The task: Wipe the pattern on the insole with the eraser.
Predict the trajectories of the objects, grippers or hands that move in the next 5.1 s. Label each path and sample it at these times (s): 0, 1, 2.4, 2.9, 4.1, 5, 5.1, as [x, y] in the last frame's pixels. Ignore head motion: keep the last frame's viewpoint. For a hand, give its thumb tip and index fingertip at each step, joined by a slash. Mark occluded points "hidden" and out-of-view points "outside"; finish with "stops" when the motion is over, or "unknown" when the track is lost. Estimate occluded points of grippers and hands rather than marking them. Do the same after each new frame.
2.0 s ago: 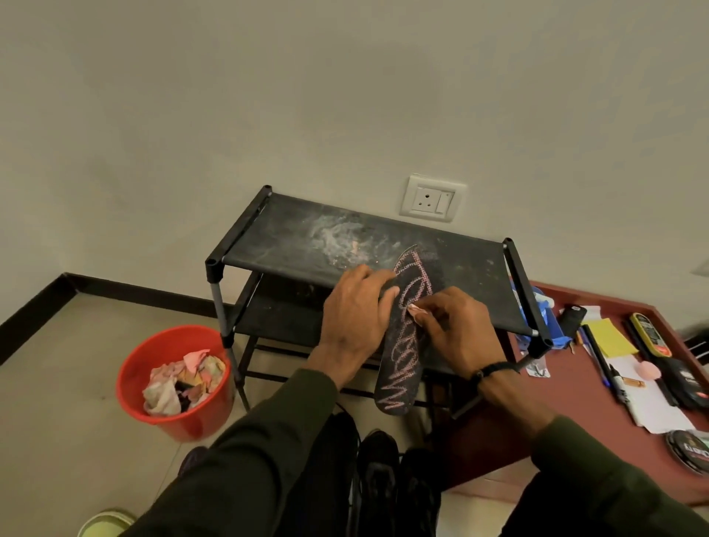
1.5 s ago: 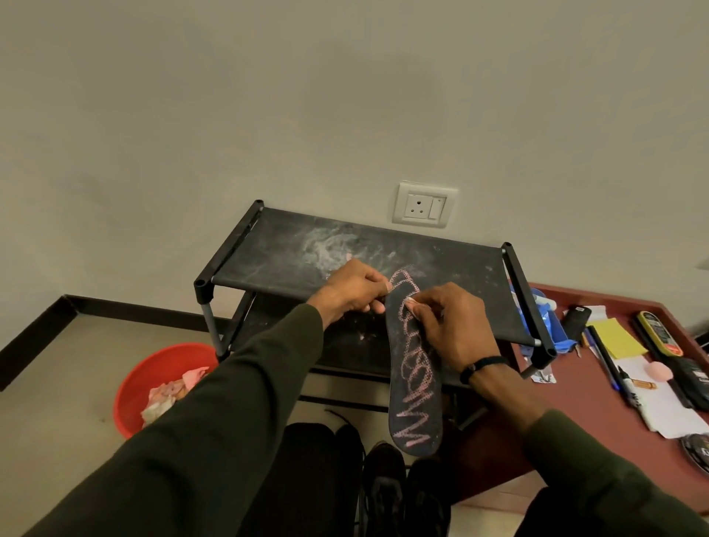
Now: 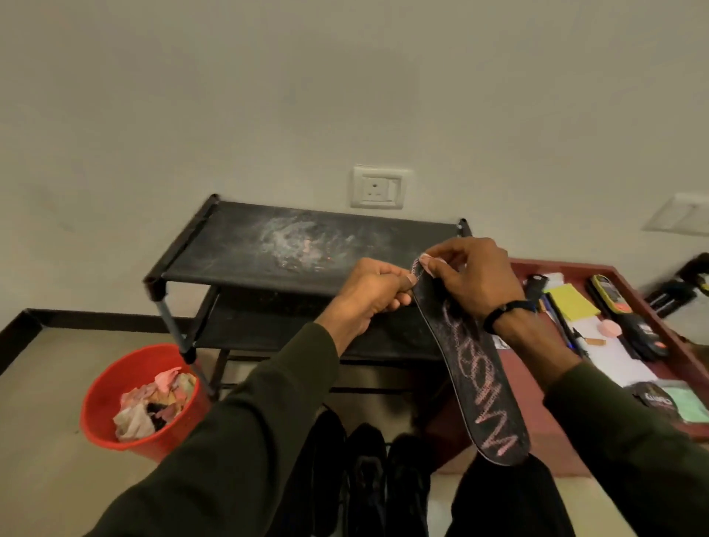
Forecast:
black insole with pink zigzag pattern: [470, 360] [554, 410] [552, 409] [555, 402] stops
small pink eraser wad: [425, 261] [544, 338] [529, 336] [563, 372] [561, 391] [550, 378] [547, 365]
left hand: [410, 281]/[413, 283] [533, 356]/[524, 360] [544, 372]/[530, 360] [546, 374]/[537, 354] stops
right hand: [427, 258]/[428, 256] [550, 337]/[545, 333] [537, 337]/[530, 331] [570, 373]/[568, 375] [573, 396]/[566, 396] [556, 385]/[555, 380] [556, 364]/[555, 364]

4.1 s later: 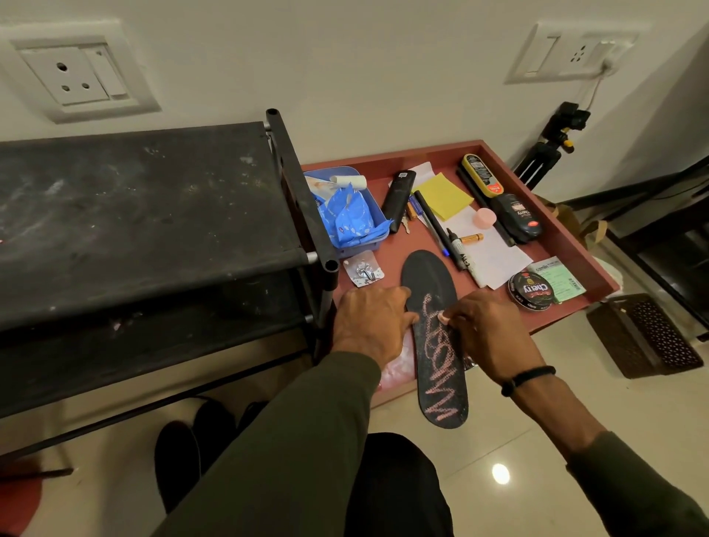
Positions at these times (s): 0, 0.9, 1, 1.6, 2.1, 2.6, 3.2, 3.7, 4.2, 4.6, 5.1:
black insole with pink zigzag pattern: [436, 338] [436, 337] [436, 337] [437, 338] [431, 338] [433, 328] [431, 328] [433, 324] [432, 323] [429, 313] [426, 308]
small pink eraser wad: [443, 318] [429, 306] [425, 289] [421, 289] [416, 306] [417, 348] [404, 273] [409, 267] [432, 342] [439, 292] [440, 319]
left hand: [420, 305]/[407, 284] [420, 305]/[408, 281] [420, 305]/[407, 281] [409, 300]/[408, 286] [400, 295]/[408, 279] [395, 298]/[409, 277] [408, 297]/[407, 287] [410, 300]/[410, 281] [411, 301]/[410, 278] [408, 296]/[407, 270] [407, 296]/[405, 269]
right hand: [455, 320]/[449, 322] [437, 313]/[435, 307] [434, 286]/[434, 285] [432, 289]/[426, 287] [427, 305]/[420, 306] [425, 365]/[418, 352] [414, 273]/[407, 272] [414, 264]/[412, 263] [440, 346]/[434, 340] [442, 289]/[441, 288] [448, 319]/[442, 321]

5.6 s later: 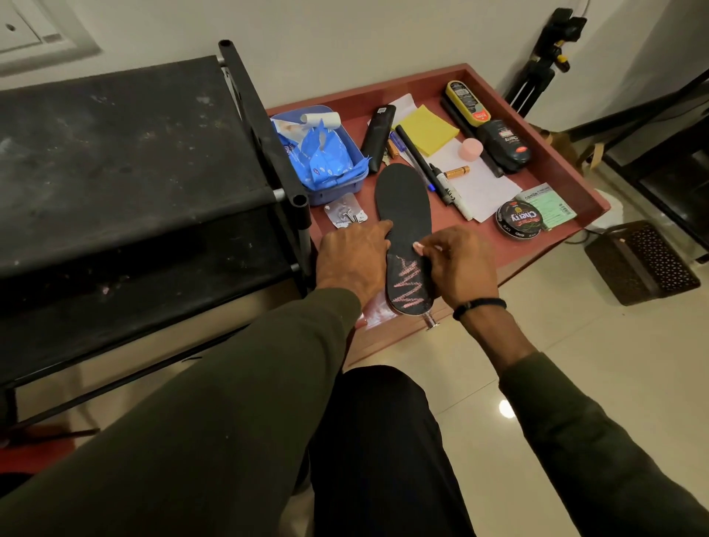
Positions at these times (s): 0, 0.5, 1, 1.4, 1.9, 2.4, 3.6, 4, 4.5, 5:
black insole with pink zigzag pattern: [405, 238] [405, 238] [406, 238] [404, 238] [407, 237] [400, 223] [407, 236] [406, 234] [402, 220] [402, 226]
small pink eraser wad: [419, 248] [417, 249] [416, 274] [405, 252] [404, 294] hidden [396, 304] [416, 305] [416, 296] [416, 287]
left hand: [385, 234]/[386, 210] [387, 234]/[385, 211] [387, 235]/[384, 212] [384, 236]/[384, 218] [387, 234]/[386, 214] [381, 230]/[383, 224] [392, 237]/[385, 214] [393, 234]/[388, 212] [389, 237]/[387, 226] [392, 238]/[387, 231]
right hand: [425, 244]/[421, 247] [424, 248]/[420, 245] [426, 274]/[421, 270] [416, 252]/[411, 252] [422, 293]/[407, 289] [398, 246]/[389, 243] [411, 299]/[397, 305] [429, 298]/[419, 303] [402, 267]/[391, 265] [429, 288]/[419, 287]

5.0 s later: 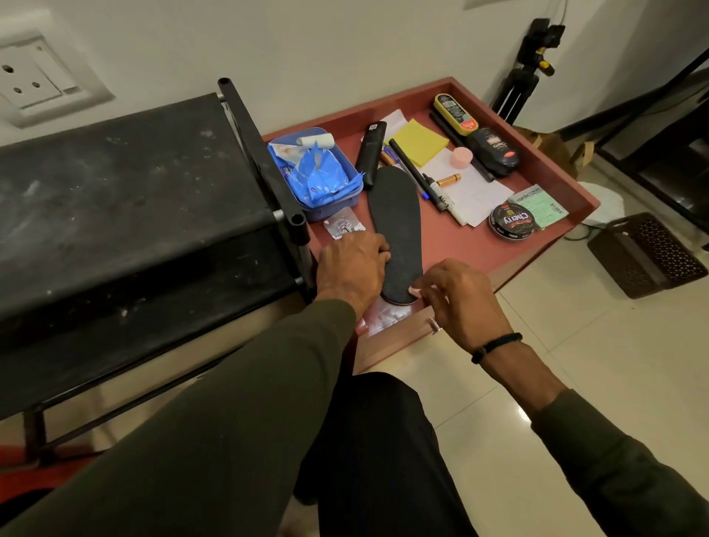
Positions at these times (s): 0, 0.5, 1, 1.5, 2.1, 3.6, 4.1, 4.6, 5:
black insole with pink zigzag pattern: [398, 235] [398, 235] [399, 232] [399, 234] [396, 235] [396, 232] [396, 231] [394, 232] [399, 256]
small pink eraser wad: [414, 291] [411, 266] [408, 282] [405, 299] [401, 228] [392, 297] [411, 283] [402, 221] [410, 258]
right hand: [427, 292]/[417, 291] [416, 264]/[410, 263] [396, 291]/[385, 287] [419, 300]/[408, 300] [410, 232]/[403, 224] [394, 297]/[385, 290] [421, 282]/[414, 281] [408, 218]/[403, 213] [415, 255]/[409, 256]

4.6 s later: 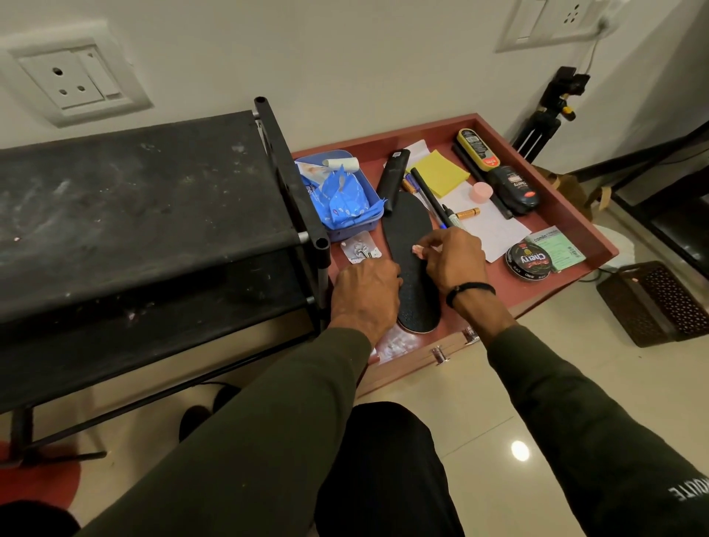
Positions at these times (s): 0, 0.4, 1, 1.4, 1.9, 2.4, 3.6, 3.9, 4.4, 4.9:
black insole with pink zigzag pattern: [411, 262] [414, 286] [415, 286] [415, 287] [421, 311] [415, 282] [417, 272] [418, 273] [424, 275] [422, 284]
small pink eraser wad: [419, 251] [424, 290] [422, 221] [411, 233] [396, 247] [402, 220] [401, 309] [401, 338] [462, 345] [486, 331]
left hand: [400, 270]/[393, 266] [400, 275]/[397, 271] [391, 279]/[392, 275] [393, 277]/[396, 271] [386, 274]/[392, 266] [403, 272]/[389, 269] [387, 278]/[396, 249] [392, 274]/[397, 254] [438, 315]/[387, 269] [462, 313]/[390, 292]
right hand: [425, 249]/[420, 243] [430, 287]/[423, 287] [424, 217]/[430, 215] [420, 213]/[420, 209] [409, 247]/[398, 241] [409, 222]/[405, 217] [394, 329]/[391, 324] [410, 340]/[399, 340] [464, 353]/[461, 339] [489, 347]/[479, 322]

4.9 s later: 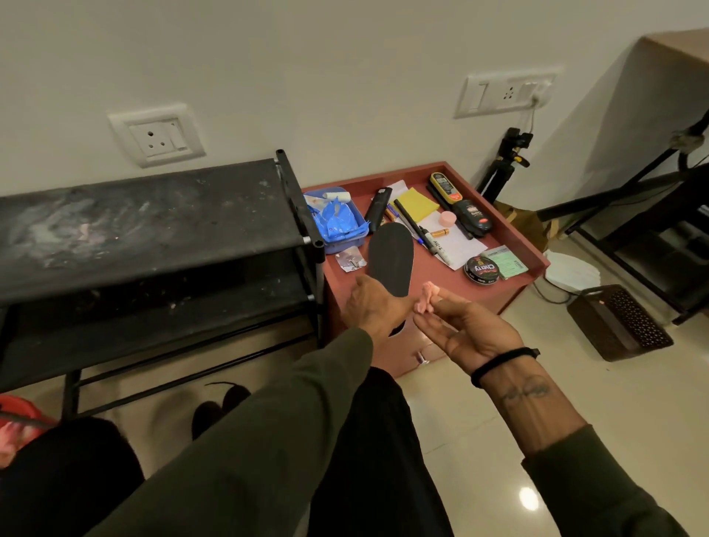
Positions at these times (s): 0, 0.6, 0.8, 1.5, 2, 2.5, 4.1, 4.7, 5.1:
black insole with pink zigzag pattern: [390, 273] [207, 440] [180, 462] [172, 470] [170, 464] stops
small pink eraser wad: [427, 297] [238, 388] [205, 405] [185, 383] [182, 392] [170, 397] [199, 362] [226, 313] [258, 367]
gray scribbled insole with white underside: hidden hidden hidden hidden [86, 516] [86, 516] [185, 437] [220, 440] [217, 464]
left hand: [420, 296]/[370, 285] [223, 477]/[184, 442] [209, 472]/[164, 461] [210, 473]/[160, 484] [185, 466]/[142, 488] [168, 497]/[154, 535] [191, 408]/[192, 452] [231, 392]/[230, 393] [259, 443]/[271, 458]
right hand: [429, 308]/[422, 291] [248, 392]/[239, 370] [217, 404]/[203, 396] [185, 382]/[193, 376] [179, 388]/[188, 379] [168, 392]/[180, 387] [192, 366]/[194, 363] [227, 316]/[219, 313] [261, 370]/[257, 367]

